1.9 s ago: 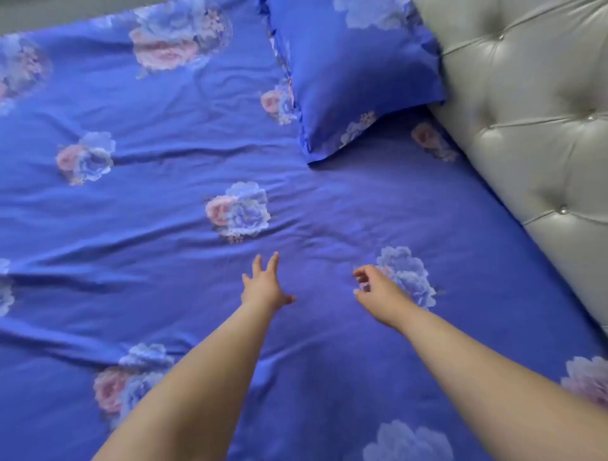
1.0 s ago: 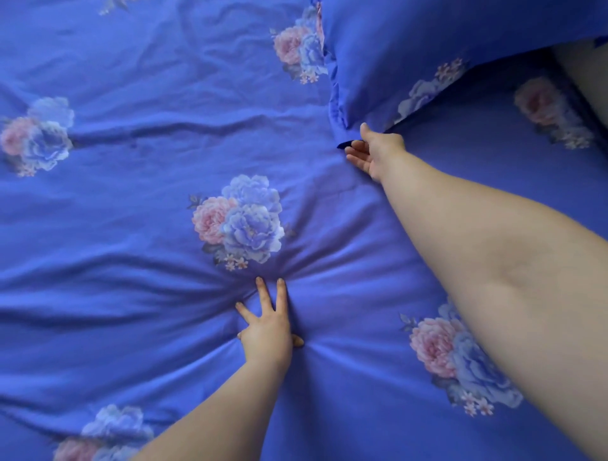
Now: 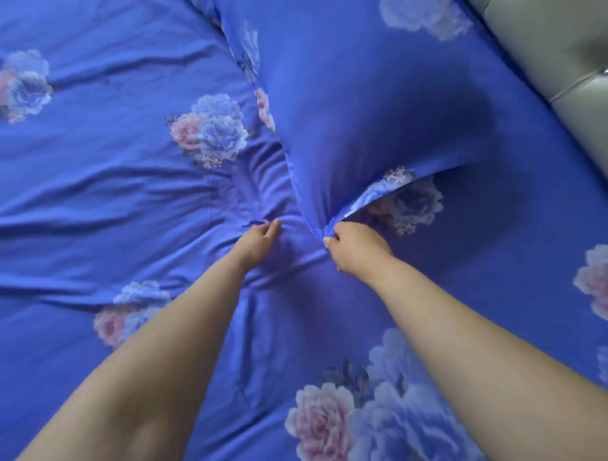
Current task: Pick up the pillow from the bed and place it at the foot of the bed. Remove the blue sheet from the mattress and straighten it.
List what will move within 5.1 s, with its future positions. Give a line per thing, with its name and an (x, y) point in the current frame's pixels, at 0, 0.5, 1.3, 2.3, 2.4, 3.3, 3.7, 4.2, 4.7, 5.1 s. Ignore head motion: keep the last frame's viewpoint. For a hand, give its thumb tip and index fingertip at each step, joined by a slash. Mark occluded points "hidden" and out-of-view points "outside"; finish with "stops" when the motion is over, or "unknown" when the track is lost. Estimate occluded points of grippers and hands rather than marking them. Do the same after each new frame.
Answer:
blue pillow with mostly plain face: (356, 86) (384, 315) hidden outside stops
blue floral bed sheet: (105, 143) (105, 143) (105, 143) (105, 143) (105, 143) (105, 143) (105, 143) (105, 143) (542, 291) (536, 283)
left hand: (279, 220)/(280, 226) (300, 344)/(308, 346) outside outside outside outside outside outside outside outside
right hand: (329, 239)/(340, 250) (401, 395)/(423, 430) outside outside outside outside outside outside outside outside

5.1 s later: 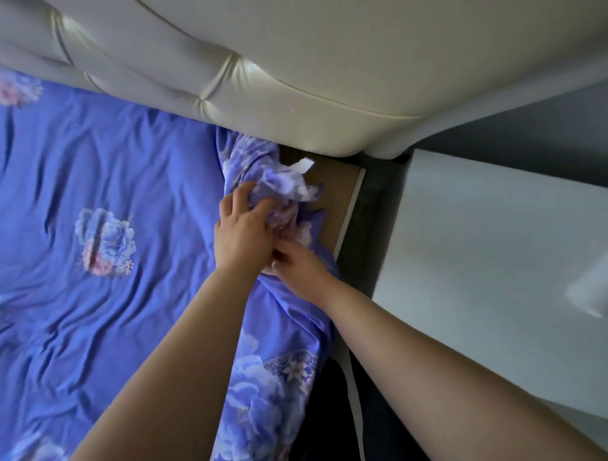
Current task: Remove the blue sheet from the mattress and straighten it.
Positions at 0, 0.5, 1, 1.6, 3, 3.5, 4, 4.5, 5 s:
blue floral bed sheet: (123, 276) (120, 278) (116, 281) (139, 278) outside outside stops
left hand: (270, 223)/(277, 204) (237, 236)/(246, 214) (240, 235)/(253, 214) (276, 236)/(311, 251) outside outside outside outside outside
right hand: (272, 256)/(264, 255) (305, 211)/(304, 221) (325, 203)/(322, 212) (295, 271)/(292, 281) outside outside outside outside outside

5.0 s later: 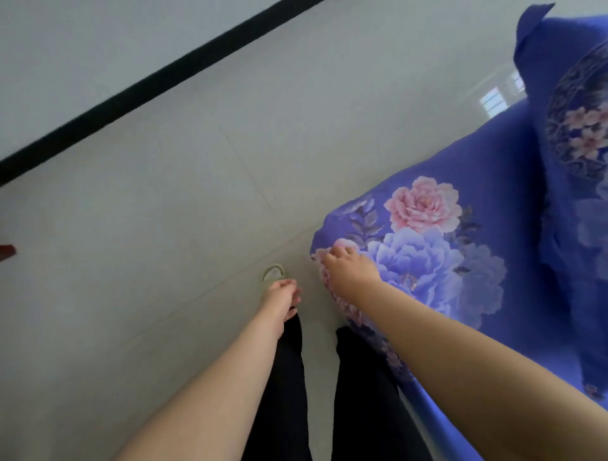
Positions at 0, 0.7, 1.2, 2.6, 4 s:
blue floral bed sheet: (485, 257) (461, 235) (480, 243) (589, 381) hidden
left hand: (293, 281)/(296, 279) (324, 239)/(333, 245) (296, 247)/(297, 261) (374, 266)/(350, 241) outside
right hand: (330, 268)/(323, 252) (360, 258)/(359, 249) (365, 263)/(360, 253) (524, 310)/(518, 318) outside

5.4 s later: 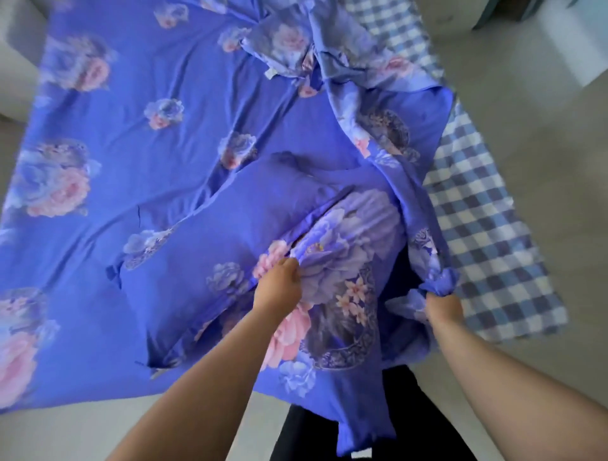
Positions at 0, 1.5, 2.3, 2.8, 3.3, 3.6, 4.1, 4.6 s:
blue pillow with mostly plain face: (219, 249) (219, 249) (219, 249) (248, 217) (236, 218) (237, 200) (304, 201) (395, 279)
blue pillow with large flower print: (328, 295) (359, 199) (494, 264) stops
blue floral bed sheet: (195, 128) (223, 126) (223, 126) (223, 126) (205, 141) (184, 135) (205, 145) (205, 145)
left hand: (296, 272)/(297, 275) (448, 177)/(441, 188) (333, 252)/(320, 242) (274, 277)/(255, 232) (229, 243)/(232, 234) (222, 220)/(219, 224) (324, 186)/(315, 185) (332, 313)/(325, 298)
right hand: (431, 293)/(436, 298) (500, 162)/(485, 161) (440, 285)/(458, 273) (358, 295)/(383, 291) (370, 301)/(373, 305) (295, 269)/(299, 268) (365, 219)/(342, 233) (382, 307)/(408, 297)

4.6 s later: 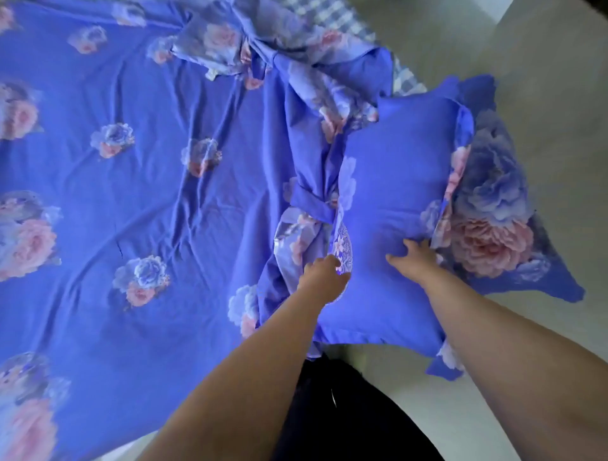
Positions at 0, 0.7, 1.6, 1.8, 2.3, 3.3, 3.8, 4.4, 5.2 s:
blue pillow with mostly plain face: (394, 223) (276, 384) hidden hidden hidden hidden hidden hidden hidden
blue floral bed sheet: (166, 162) (166, 162) (166, 162) (166, 162) outside outside outside (191, 142) (191, 142)
left hand: (346, 274)/(334, 265) outside outside outside outside outside outside outside outside
right hand: (389, 256)/(408, 241) (136, 454)/outside outside outside outside outside outside outside outside

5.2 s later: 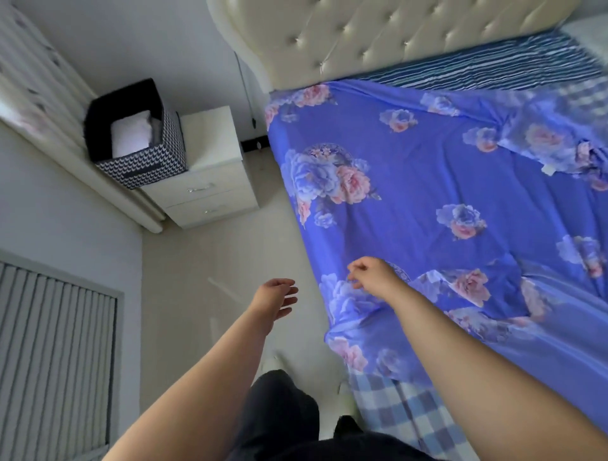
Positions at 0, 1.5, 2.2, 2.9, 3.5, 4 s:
blue floral bed sheet: (494, 223) (494, 223) (330, 114) (326, 110) (336, 95) (390, 104)
left hand: (289, 293)/(297, 288) (259, 94)/(258, 97) (275, 92)/(274, 104) (270, 98)/(275, 105) (287, 114)/(287, 111) (314, 117)/(310, 113)
right hand: (358, 276)/(353, 282) (275, 101)/(278, 104) (278, 125)/(291, 118) (280, 122)/(292, 117) (291, 100)/(286, 103) (322, 117)/(314, 116)

